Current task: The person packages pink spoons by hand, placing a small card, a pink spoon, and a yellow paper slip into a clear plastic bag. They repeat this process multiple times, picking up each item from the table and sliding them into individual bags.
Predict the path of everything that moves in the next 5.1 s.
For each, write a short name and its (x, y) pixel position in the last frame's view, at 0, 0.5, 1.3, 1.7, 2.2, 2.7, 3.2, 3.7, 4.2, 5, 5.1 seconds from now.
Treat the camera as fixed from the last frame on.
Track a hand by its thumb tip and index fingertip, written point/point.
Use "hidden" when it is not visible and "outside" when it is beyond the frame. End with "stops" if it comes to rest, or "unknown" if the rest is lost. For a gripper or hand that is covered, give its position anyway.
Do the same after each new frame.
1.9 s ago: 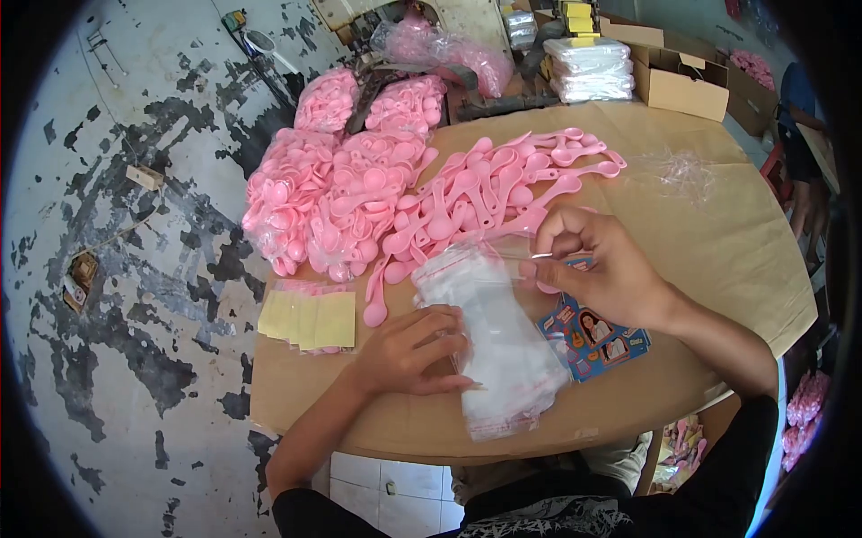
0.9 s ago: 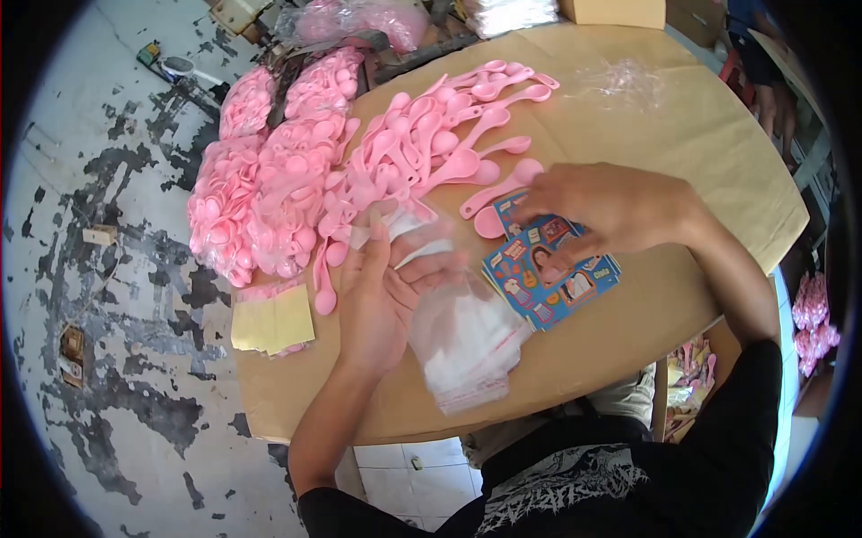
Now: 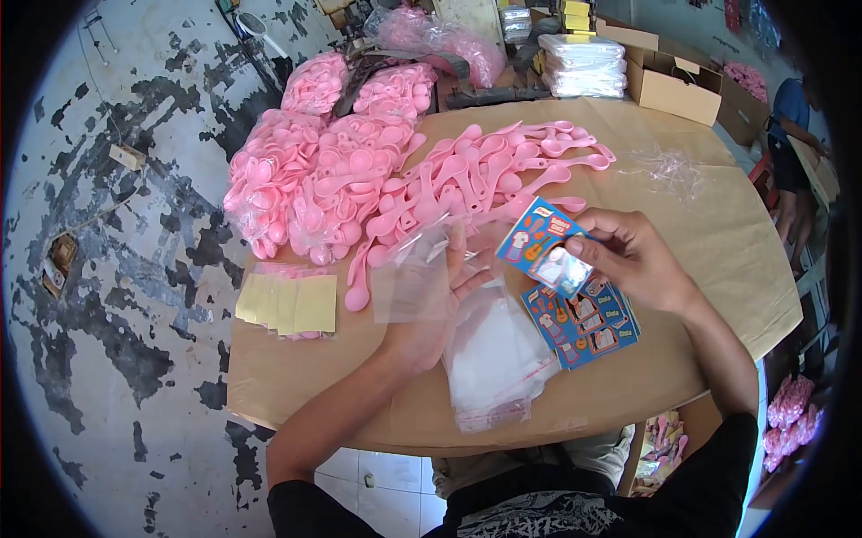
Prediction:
clear plastic bag: (428, 276) (437, 287) (464, 296) (452, 285) (457, 285) (421, 256) (453, 276) (483, 298) (589, 221) (470, 301) (484, 300)
blue printed card with yellow back: (547, 247) (532, 281) (506, 295) (410, 284) (419, 278) (383, 255) (416, 274) (442, 299) (555, 218) (480, 333) (490, 341)
pink plastic spoon: (563, 203) (563, 203) (563, 203) (563, 203) (589, 193) (595, 233) (564, 288) (553, 303) (607, 230) (489, 279) (506, 287)
left hand: (457, 236)/(470, 228) (491, 257)/(504, 250) (514, 298)/(540, 255) (507, 315)/(496, 247) (497, 301)/(478, 236) (435, 254)/(420, 202) (486, 296)/(465, 231) (536, 334)/(502, 259) (463, 246)/(462, 207) (499, 299)/(522, 253) (506, 312)/(535, 265)
right hand: (570, 249)/(562, 247) (555, 281)/(542, 272) (542, 310)/(538, 300) (579, 227)/(565, 223) (603, 189)/(601, 183) (594, 255)/(590, 223) (571, 338)/(577, 257) (560, 353)/(574, 255) (665, 218)/(650, 193) (495, 193)/(485, 140) (502, 212)/(489, 163)

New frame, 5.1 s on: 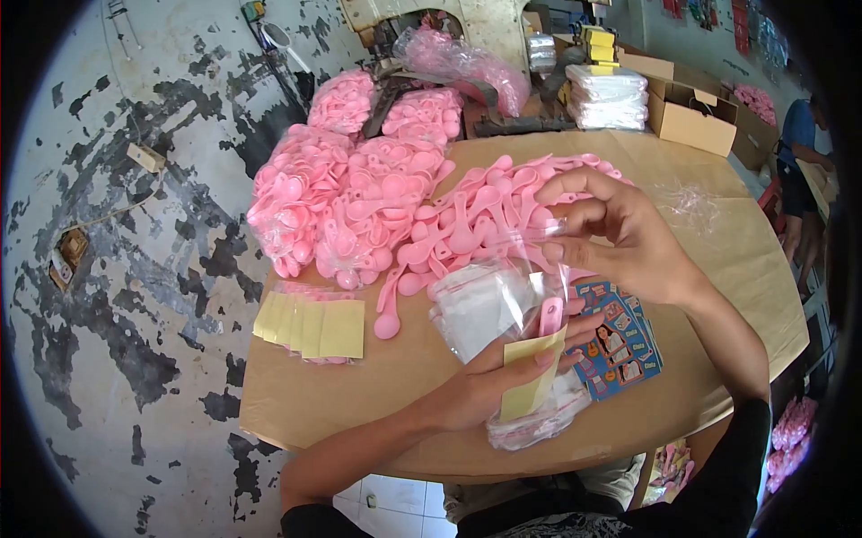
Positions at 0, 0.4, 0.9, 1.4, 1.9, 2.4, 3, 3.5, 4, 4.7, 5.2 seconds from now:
clear plastic bag: (532, 336) (532, 332) (549, 365) (552, 370) (557, 385) (555, 365) (564, 372) (566, 372) (566, 374) (567, 377) (568, 391)
blue printed card with yellow back: (532, 374) (531, 373) (555, 405) (559, 398) (560, 417) (561, 402) (565, 409) stops
pink plastic spoon: (550, 323) (554, 324) (576, 357) (573, 342) (576, 363) (576, 350) (585, 357) stops
left hand: (553, 348)/(576, 302) (500, 283)/(513, 260) (509, 296)/(543, 286) (523, 308)/(538, 294) (532, 335)/(546, 323) (522, 310)/(540, 283) (534, 314)/(559, 318) (536, 317)/(559, 321) (537, 318)/(560, 320) (544, 329)/(566, 315) (554, 335)/(566, 317)
right hand: (556, 252)/(544, 203) (561, 271)/(548, 230) (575, 277)/(557, 249) (551, 305)/(550, 283) (562, 305)/(568, 298) (718, 151)/(714, 166) (686, 243)/(678, 233) (688, 251)/(673, 237) (691, 257)/(676, 240) (587, 366)/(582, 337) (602, 366)/(590, 341)

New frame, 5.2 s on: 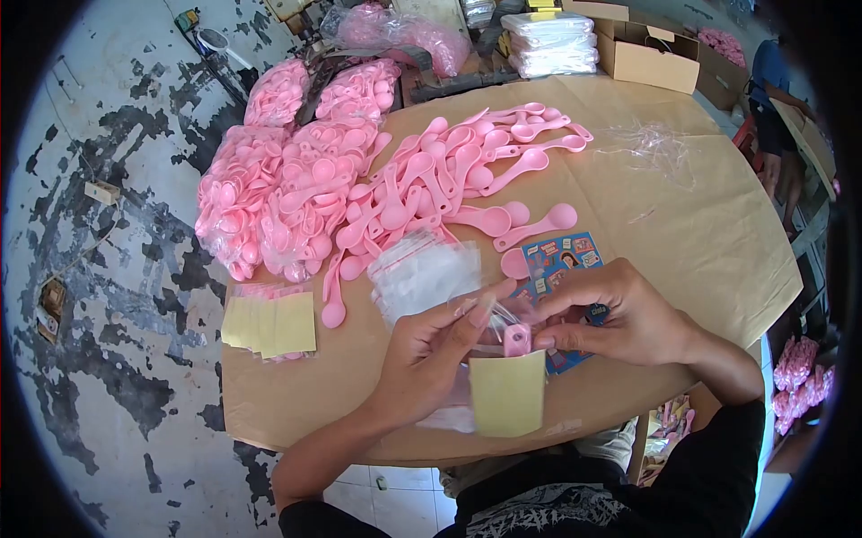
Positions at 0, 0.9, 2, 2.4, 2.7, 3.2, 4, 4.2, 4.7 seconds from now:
clear plastic bag: (508, 374) (538, 363) (546, 350) (642, 361) (720, 417) hidden hidden hidden hidden
blue printed card with yellow back: (508, 393) (542, 375) (552, 363) (653, 374) (726, 421) hidden hidden hidden hidden
pink plastic spoon: (517, 342) (535, 326) (529, 315) (630, 336) hidden hidden hidden hidden hidden
left hand: (481, 313)/(503, 287) (489, 342)/(514, 327) (518, 363)/(499, 339) (436, 315)/(429, 273) (450, 332)/(430, 290) (433, 322)/(419, 289) (432, 328)/(422, 310) (426, 330)/(417, 310) (420, 329)/(424, 314)
right hand: (546, 343)/(527, 315) (577, 307)/(559, 322) (549, 321)/(540, 290) (641, 346)/(639, 323) (726, 409)/(731, 393) (673, 321)/(682, 308) (471, 250)/(461, 238) (470, 268)/(463, 250) (472, 251)/(463, 241)

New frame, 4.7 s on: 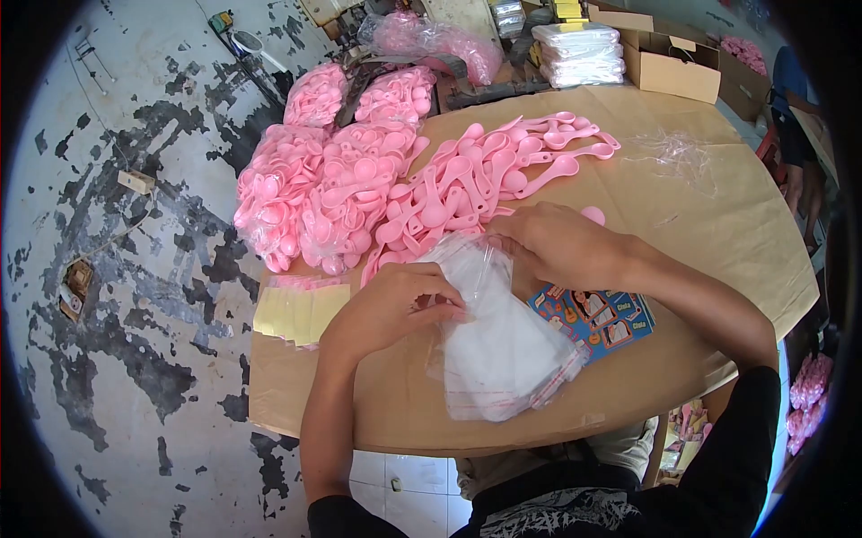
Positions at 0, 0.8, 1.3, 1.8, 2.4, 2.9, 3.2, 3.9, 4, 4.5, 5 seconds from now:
clear plastic bag: (478, 323) (455, 262) (373, 240) (359, 238) (379, 233) (444, 269) (432, 284) (263, 251) (271, 248) (327, 242) (355, 247)
blue printed card with yellow back: (595, 316) (591, 301) (535, 228) (491, 244) (491, 259) (464, 255) (448, 277) (244, 254) (248, 251) (292, 251) (325, 257)
pink plastic spoon: hidden hidden hidden hidden hidden hidden hidden hidden hidden (471, 191) (455, 215)
left hand: (456, 318)/(461, 304) (458, 257)/(491, 245) (425, 237)/(431, 224) (421, 233)/(428, 219) (464, 253)/(473, 249) (482, 273)/(460, 213) (444, 258)/(469, 213) (274, 223)/(288, 191) (256, 225)/(285, 187) (281, 236)/(314, 183) (315, 243)/(347, 191)
right hand: (509, 246)/(500, 237) (580, 278)/(560, 246) (560, 223)/(553, 222) (518, 246)/(506, 243) (514, 257)/(506, 251) (499, 266)/(489, 259) (479, 283)/(489, 285) (353, 282)/(348, 274) (352, 276)/(345, 269) (498, 178)/(498, 167) (488, 199)/(484, 193)

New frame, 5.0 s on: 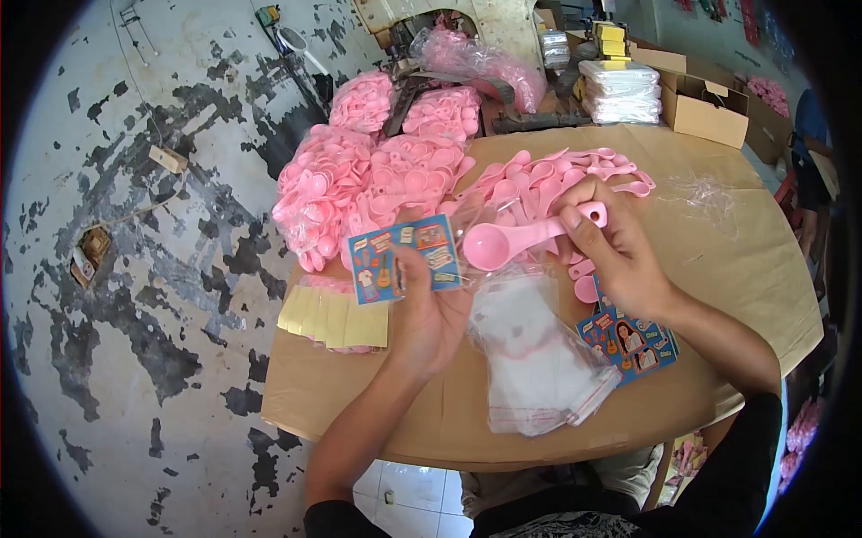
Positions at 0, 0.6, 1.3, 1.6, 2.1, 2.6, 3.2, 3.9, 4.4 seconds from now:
clear plastic bag: (438, 253) (641, 247) (639, 353) (613, 344) (595, 362) (584, 344) (584, 315) (594, 322) (593, 327)
blue printed card with yellow back: (404, 260) (635, 266) (636, 395) (615, 384) (595, 394) (583, 376) (593, 353) (592, 359) (589, 345)
pink plastic spoon: (529, 235) (638, 251) (639, 339) (615, 326) (603, 333) (604, 302) (594, 284) (594, 303) (598, 286)
left hand: (392, 244)/(425, 198) (463, 246)/(459, 203) (641, 359)/(654, 316) (583, 295)/(588, 270) (577, 303)/(581, 281) (558, 259)/(580, 248) (558, 255)/(571, 240) (567, 268)/(584, 253) (582, 281)/(588, 250)
right hand: (563, 224)/(557, 218) (674, 192)/(686, 185) (634, 279)/(613, 240) (609, 280)/(598, 250) (594, 282)/(588, 262) (702, 150)/(697, 145) (588, 294)/(584, 280) (605, 299)/(586, 281) (619, 277)/(601, 261)

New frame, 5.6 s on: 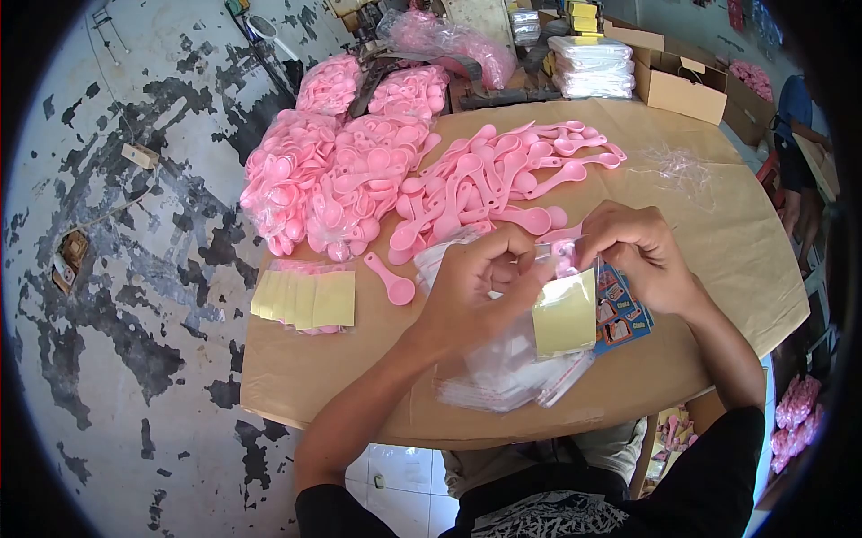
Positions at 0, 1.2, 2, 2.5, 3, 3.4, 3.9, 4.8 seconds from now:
clear plastic bag: (563, 299) (335, 299) (338, 297) stops
blue printed card with yellow back: (564, 313) (336, 308) (339, 304) stops
pink plastic spoon: (563, 260) (339, 267) (336, 270) hidden hidden hidden hidden hidden
clear plastic bag: hidden (483, 318) (483, 318) (490, 314) (496, 284) (518, 294) (482, 275) (425, 228)
blue printed card with yellow back: (620, 315) (620, 315) (620, 315) (620, 315) (620, 315) (620, 315) (602, 294) (540, 269)
left hand: (540, 272)/(527, 274) (335, 282)/(330, 254) (331, 293)/(323, 273) (459, 333)/(461, 306) (478, 284)/(444, 214) (532, 248)/(548, 260) (488, 230)/(500, 217) (496, 236)/(507, 225)
right hand: (606, 244)/(587, 257) (582, 248)/(576, 229) (496, 305)/(493, 245) (506, 275)/(494, 229) (536, 245)/(500, 185) (571, 217)/(538, 160) (600, 283)/(602, 258) (556, 272)/(546, 262)

